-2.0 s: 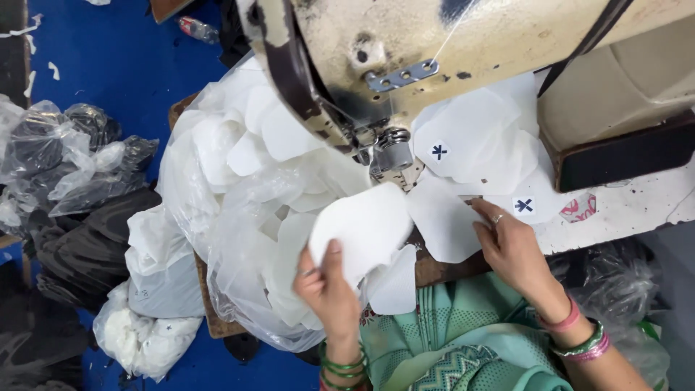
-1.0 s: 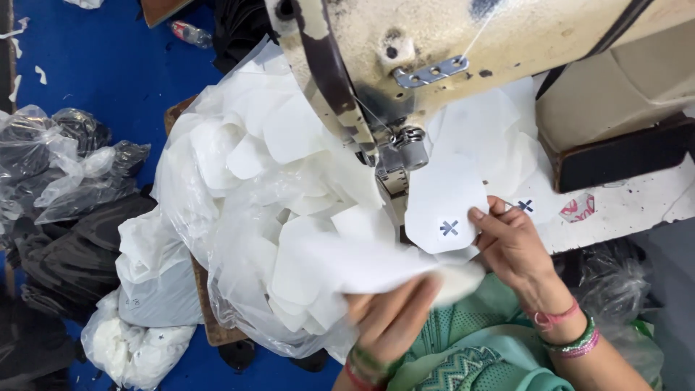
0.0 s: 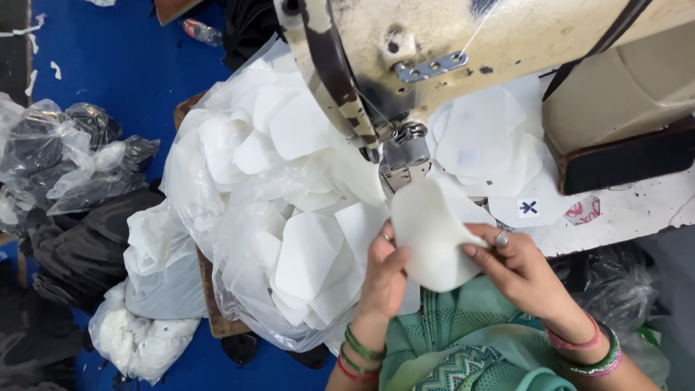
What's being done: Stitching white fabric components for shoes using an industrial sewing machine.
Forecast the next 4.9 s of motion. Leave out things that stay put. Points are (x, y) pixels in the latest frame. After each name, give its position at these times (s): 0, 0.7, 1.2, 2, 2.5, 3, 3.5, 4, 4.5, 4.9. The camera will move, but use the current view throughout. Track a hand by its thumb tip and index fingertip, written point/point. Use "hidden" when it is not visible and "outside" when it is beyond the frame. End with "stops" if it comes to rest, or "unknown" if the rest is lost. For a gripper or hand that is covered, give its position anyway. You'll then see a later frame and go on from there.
cream foam shoe tongue piece: (434, 235) (406, 256) (404, 233) (331, 180) (324, 151) (327, 156) (336, 182) (327, 182) (345, 183) (340, 180)
left hand: (398, 245)/(405, 214) (400, 242)/(391, 224) (400, 219)/(393, 205) (374, 238)/(345, 209) (361, 186)/(346, 167) (364, 181)/(347, 165) (344, 204)/(324, 178) (353, 207)/(330, 182) (370, 209)/(353, 179) (370, 204)/(348, 177)
right hand: (472, 247)/(458, 230) (468, 261)/(460, 232) (452, 248)/(440, 229) (378, 203)/(374, 187) unknown

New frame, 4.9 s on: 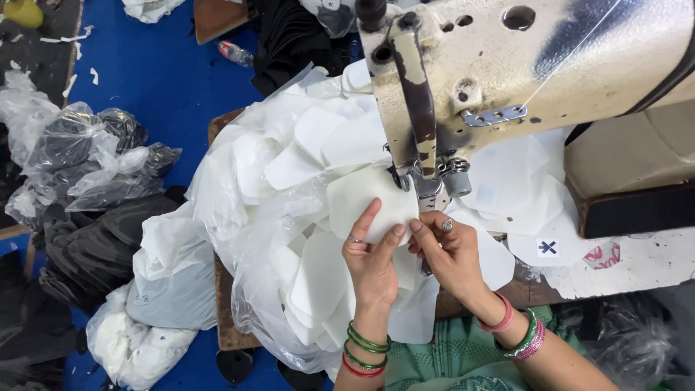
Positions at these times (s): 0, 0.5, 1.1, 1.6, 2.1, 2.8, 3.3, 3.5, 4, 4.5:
cream foam shoe tongue piece: (372, 203) (363, 193) (364, 200) (369, 205) (379, 210) (381, 218) (383, 221) (381, 214) (381, 212) (370, 193)
plain white fabric piece: (491, 258) (491, 258) (491, 258) (491, 258) (491, 258) (491, 258) (491, 258) (491, 258) (491, 258) (482, 233)
left hand: (400, 230)/(380, 201) (396, 210)/(374, 189) (389, 226)/(378, 200) (410, 221)/(391, 193) (376, 237)/(356, 211) (383, 242)/(369, 221) (402, 249)/(383, 212) (401, 240)/(379, 202) (392, 235)/(383, 210) (471, 283)/(482, 265)
right hand: (417, 225)/(411, 227) (413, 213)/(409, 218) (407, 215)/(405, 225) (425, 213)/(419, 217) (427, 206)/(413, 218) (414, 213)/(410, 218) (463, 204)/(460, 193) (622, 193)/(615, 184) (673, 194)/(674, 174) (486, 214)/(488, 199)

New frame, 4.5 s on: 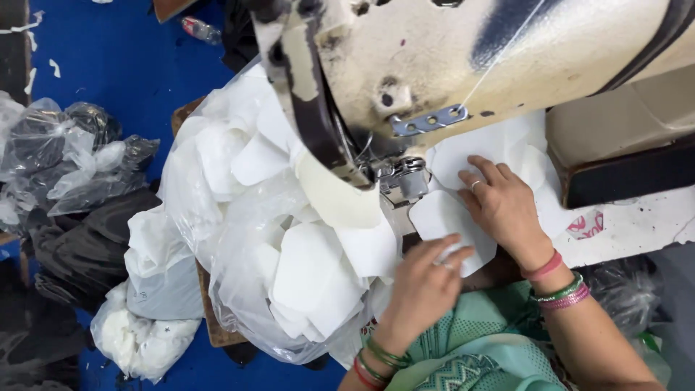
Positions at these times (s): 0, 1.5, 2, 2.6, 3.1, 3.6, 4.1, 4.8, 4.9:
plain white fabric piece: (451, 229) (390, 334) outside (433, 319) (411, 316) (426, 268) (332, 296) (360, 301) (359, 301)
white fabric piece with blue logo: (478, 155) (448, 273) (465, 230) (403, 237) hidden hidden hidden hidden hidden
left hand: (452, 270)/(462, 250) (396, 265)/(395, 252) (377, 253)/(372, 246) (420, 243)/(405, 236) (415, 258)/(405, 236) (437, 364)/(415, 234) (399, 265)/(381, 235) (381, 256)/(371, 239) (381, 256)/(373, 241)
right hand: (465, 193)/(466, 176) (467, 245)/(451, 208) (479, 227)/(482, 199) (485, 246)/(457, 223) (469, 260)/(450, 242) (498, 213)/(488, 196) (434, 271)/(431, 240) (446, 261)/(434, 245) (445, 263)/(432, 249)

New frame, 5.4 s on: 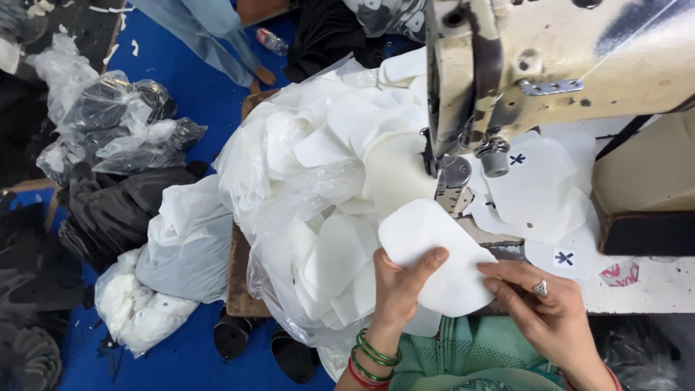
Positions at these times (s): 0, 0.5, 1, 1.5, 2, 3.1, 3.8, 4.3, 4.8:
plain white fabric piece: (439, 256) (442, 247) (409, 201) (404, 179) (399, 171) (393, 168) (402, 171) (407, 181) (411, 174)
left hand: (445, 252)/(439, 239) (448, 241)/(443, 230) (408, 192)/(403, 186) (395, 175)/(377, 159) (430, 196)/(418, 179) (390, 188)/(377, 171) (420, 196)/(403, 170) (412, 199)/(399, 176) (431, 200)/(414, 170)
right hand: (493, 286)/(483, 270) (505, 286)/(497, 265) (458, 222)/(451, 206) (442, 205)/(440, 184) (602, 195)/(611, 169) (496, 233)/(495, 216) (446, 202)/(436, 207) (438, 209)/(433, 204) (449, 191)/(440, 197)

